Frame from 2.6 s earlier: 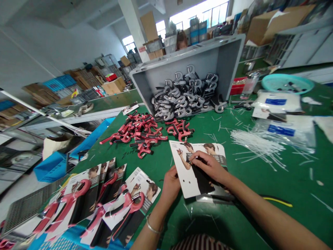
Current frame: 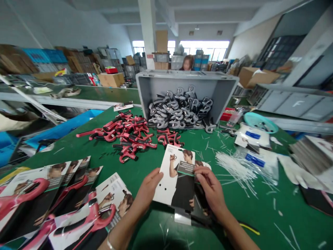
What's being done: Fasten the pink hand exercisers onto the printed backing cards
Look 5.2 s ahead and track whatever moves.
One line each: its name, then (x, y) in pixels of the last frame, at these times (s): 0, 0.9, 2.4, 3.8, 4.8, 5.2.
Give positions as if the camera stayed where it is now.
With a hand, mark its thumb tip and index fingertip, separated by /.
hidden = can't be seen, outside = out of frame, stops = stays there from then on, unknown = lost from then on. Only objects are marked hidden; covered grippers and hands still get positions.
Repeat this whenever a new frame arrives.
printed backing card: (176, 178) (192, 188) (180, 189) (190, 195) (194, 202) (192, 206)
white zip tie: (182, 173) (196, 182) hidden hidden hidden hidden
white zip tie: hidden (227, 177) (203, 192) (190, 165) (185, 171) (179, 182)
left hand: (165, 173)/(167, 170) (179, 196)/(176, 184) (166, 196)/(167, 190) (173, 162)/(179, 172) (174, 188)/(180, 190) (178, 191)/(183, 192)
right hand: (200, 175)/(197, 173) (231, 175)/(230, 175) (202, 182)/(200, 188) (185, 170)/(184, 171) (182, 174)/(181, 177) (184, 180)/(179, 183)

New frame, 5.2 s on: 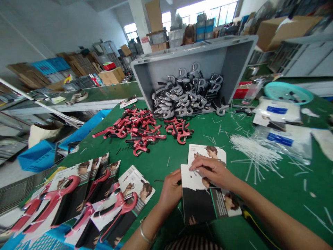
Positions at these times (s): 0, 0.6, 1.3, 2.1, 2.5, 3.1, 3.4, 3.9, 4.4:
printed backing card: (208, 194) (209, 203) (208, 201) (195, 175) (195, 173) (205, 180) (206, 180) (206, 184) (207, 183)
pink hand exerciser: (181, 133) (181, 133) (181, 133) (181, 133) (182, 133) (204, 157) (204, 177) stops
white zip tie: (191, 172) (191, 183) (190, 180) (176, 179) (187, 189) (195, 191) hidden hidden hidden
left hand: (192, 179)/(197, 180) (192, 188)/(197, 189) (182, 178)/(182, 166) (174, 176)/(170, 168) (185, 189)/(179, 184) (178, 169)/(177, 159) (189, 173)/(191, 169) (206, 172)/(209, 171) (205, 169)/(209, 167)
right hand: (197, 169)/(192, 172) (194, 185)/(191, 181) (193, 188)/(190, 179) (192, 139)/(184, 136) (179, 131)/(176, 133) (212, 156)/(213, 156) (214, 181)/(215, 177) (208, 174)/(207, 176) (208, 176)/(206, 178)

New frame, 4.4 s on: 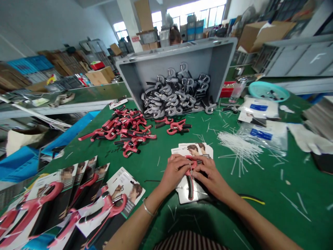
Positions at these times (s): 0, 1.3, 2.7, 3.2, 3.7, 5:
printed backing card: (193, 179) (188, 165) (184, 165) (182, 162) (180, 161) (179, 160)
pink hand exerciser: (191, 174) (186, 161) (180, 158) stops
left hand: (191, 165)/(195, 164) (185, 149)/(187, 151) (174, 174)/(172, 173) (173, 170)/(178, 169) (173, 170)/(175, 168) (177, 173)/(178, 173)
right hand: (193, 172)/(192, 174) (186, 155)/(186, 158) (182, 176)/(180, 176) (179, 170)/(179, 172) (181, 169)/(181, 171) (179, 171)/(181, 173)

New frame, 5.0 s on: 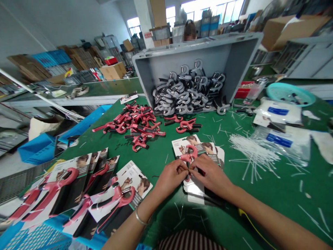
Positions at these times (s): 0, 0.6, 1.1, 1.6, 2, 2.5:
printed backing card: (189, 160) (190, 160) (194, 160) (182, 158) (187, 161) (190, 162)
pink hand exerciser: (190, 156) (191, 156) (195, 158) (184, 157) (190, 162) (193, 163)
yellow and black cutting pliers: (246, 215) (246, 215) (246, 215) (248, 205) (220, 186) (212, 181)
left hand: (187, 172)/(188, 172) (192, 171)/(191, 168) (182, 171)/(174, 162) (181, 164)/(178, 156) (184, 168)/(181, 155) (185, 169)/(183, 155)
right hand: (190, 171)/(192, 172) (198, 169)/(197, 173) (253, 226)/(248, 196) (256, 212)/(238, 208) (229, 193)/(215, 189) (220, 187)/(211, 186)

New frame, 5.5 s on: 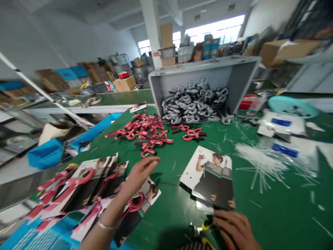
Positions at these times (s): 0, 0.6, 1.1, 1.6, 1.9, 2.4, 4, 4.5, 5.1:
printed backing card: (201, 172) (210, 175) (208, 173) (208, 173) (208, 173) (208, 173) (196, 171) (196, 170) (192, 166)
white zip tie: hidden (256, 178) (247, 187) (211, 176) (211, 178) (210, 175) (209, 163) (209, 162) (193, 161)
left hand: (156, 163)/(159, 160) (200, 172)/(195, 171) (226, 191)/(233, 183) (211, 185)/(212, 187) (210, 184)/(211, 191) (209, 186)/(211, 187) (185, 167)/(185, 168) (186, 165)/(186, 166) (181, 162)/(183, 160)
right hand: (224, 236)/(213, 221) (252, 184)/(256, 189) (268, 198)/(259, 193) (215, 177)/(214, 179) (218, 174)/(213, 173) (212, 179)/(209, 182) (202, 161)/(199, 160) (204, 161)/(200, 159) (195, 159)/(194, 161)

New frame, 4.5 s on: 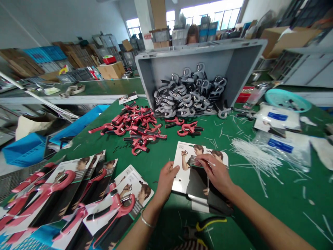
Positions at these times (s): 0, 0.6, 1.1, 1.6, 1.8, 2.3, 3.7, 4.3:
printed backing card: (191, 170) (188, 165) (194, 167) (202, 169) (198, 171) stops
white zip tie: (207, 162) (189, 160) (192, 161) (201, 159) (199, 161) (199, 162) (201, 164) (202, 170)
left hand: (181, 165)/(180, 166) (175, 162)/(177, 158) (186, 169)/(187, 165) (194, 181)/(202, 179) (193, 177)/(198, 179) (192, 178)/(196, 181) (188, 165)/(185, 159) (190, 169)/(187, 163)
right hand: (201, 161)/(196, 159) (191, 158)/(190, 160) (197, 161)/(194, 162) (204, 158)/(200, 158) (204, 160)/(200, 160) (205, 161)/(200, 162) (203, 163)/(201, 165) (245, 169)/(244, 169)

